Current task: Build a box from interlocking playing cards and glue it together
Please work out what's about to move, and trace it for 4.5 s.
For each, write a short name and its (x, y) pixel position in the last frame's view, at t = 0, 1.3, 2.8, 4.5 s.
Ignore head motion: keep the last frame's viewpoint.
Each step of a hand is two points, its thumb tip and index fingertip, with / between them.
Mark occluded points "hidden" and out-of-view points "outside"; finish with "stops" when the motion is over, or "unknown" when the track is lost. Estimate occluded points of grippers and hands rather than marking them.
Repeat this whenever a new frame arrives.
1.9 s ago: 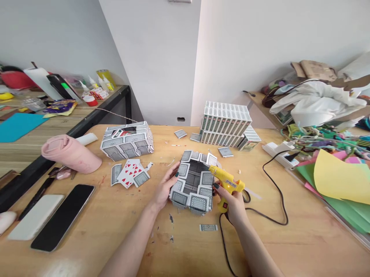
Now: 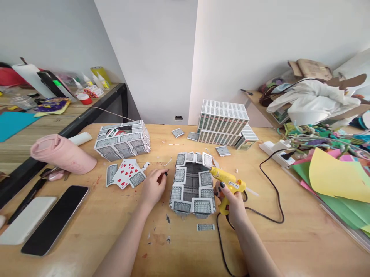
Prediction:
yellow hot glue gun: (228, 182) (224, 201) (232, 193) hidden
left hand: (165, 175)/(169, 172) (195, 180)/(198, 179) (156, 164)/(158, 156) (164, 159)/(167, 157)
right hand: (221, 184)/(220, 189) (217, 204)/(218, 203) (223, 196)/(218, 195) unknown

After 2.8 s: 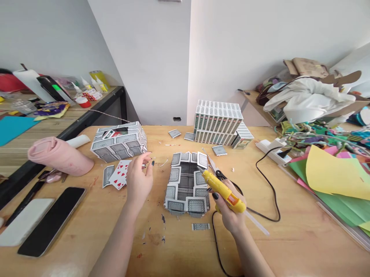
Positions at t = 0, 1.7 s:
left hand: (150, 165)/(153, 156) (159, 159)/(162, 157)

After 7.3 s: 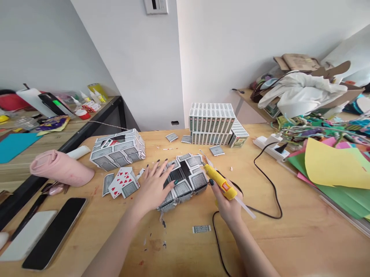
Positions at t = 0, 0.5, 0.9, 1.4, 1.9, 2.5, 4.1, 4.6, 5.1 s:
open playing-card box: (180, 182) (179, 180) (179, 180) (179, 181) (179, 183) (178, 189) hidden (175, 188) (175, 188)
left hand: (174, 182)/(174, 167) (193, 179)/(186, 162) (191, 178)/(187, 164) (191, 180)/(187, 164) (190, 181)/(190, 167) (186, 170)/(191, 165) unknown

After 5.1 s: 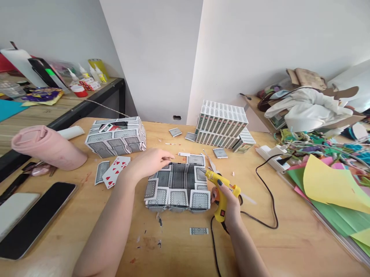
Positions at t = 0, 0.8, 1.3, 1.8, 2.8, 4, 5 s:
open playing-card box: (178, 186) (178, 187) (177, 186) (179, 187) (187, 192) (191, 195) (191, 195)
yellow hot glue gun: (223, 187) (222, 186) (223, 187) (223, 186) (233, 175) (232, 179) (230, 176)
black-suit playing card: (196, 160) (196, 160) (196, 160) (196, 160) (196, 160) (197, 156) (178, 150)
left hand: (170, 161)/(174, 160) (171, 169)/(176, 160) (171, 165)/(177, 164) (170, 161)/(174, 163) (174, 178)/(176, 170) (192, 160)/(189, 157) (176, 147)/(168, 150)
right hand: (220, 183)/(217, 195) (219, 180)/(214, 186) (222, 181)/(217, 190) (221, 182)/(216, 188) (232, 180)/(232, 175) (230, 180)/(227, 176) (228, 179)/(223, 175)

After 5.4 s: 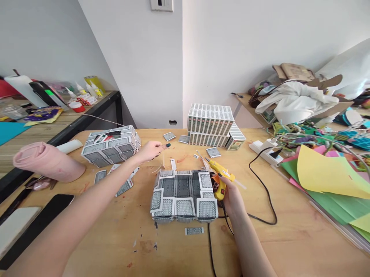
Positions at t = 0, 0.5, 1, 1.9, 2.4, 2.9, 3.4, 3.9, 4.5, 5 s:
black-suit playing card: (163, 156) (169, 157) (169, 157) (169, 157) (169, 157) (169, 157) (171, 151) (174, 153) stops
narrow cut card strip: (173, 164) (173, 164) (173, 164) (173, 164) (173, 164) (173, 164) (173, 164) (173, 164) (169, 152) (179, 189)
left hand: (169, 148)/(158, 152) (166, 149)/(165, 147) (181, 162)/(187, 163) (147, 161)/(153, 161) (174, 168)/(178, 172) (155, 170)/(154, 173) (161, 159)/(161, 160) (171, 160)/(178, 159) (171, 156)/(171, 158) (156, 146)/(159, 143)

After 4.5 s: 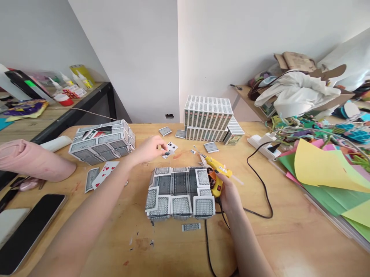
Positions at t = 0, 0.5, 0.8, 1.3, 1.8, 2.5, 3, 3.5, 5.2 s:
narrow cut card strip: (164, 148) (175, 186) stops
left hand: (167, 152)/(167, 154) (151, 142)/(154, 139) (154, 150)/(159, 142) (160, 148)/(161, 150) (165, 145)/(168, 144) (158, 148)/(161, 149) (176, 158)/(178, 163) (190, 150)/(196, 149) unknown

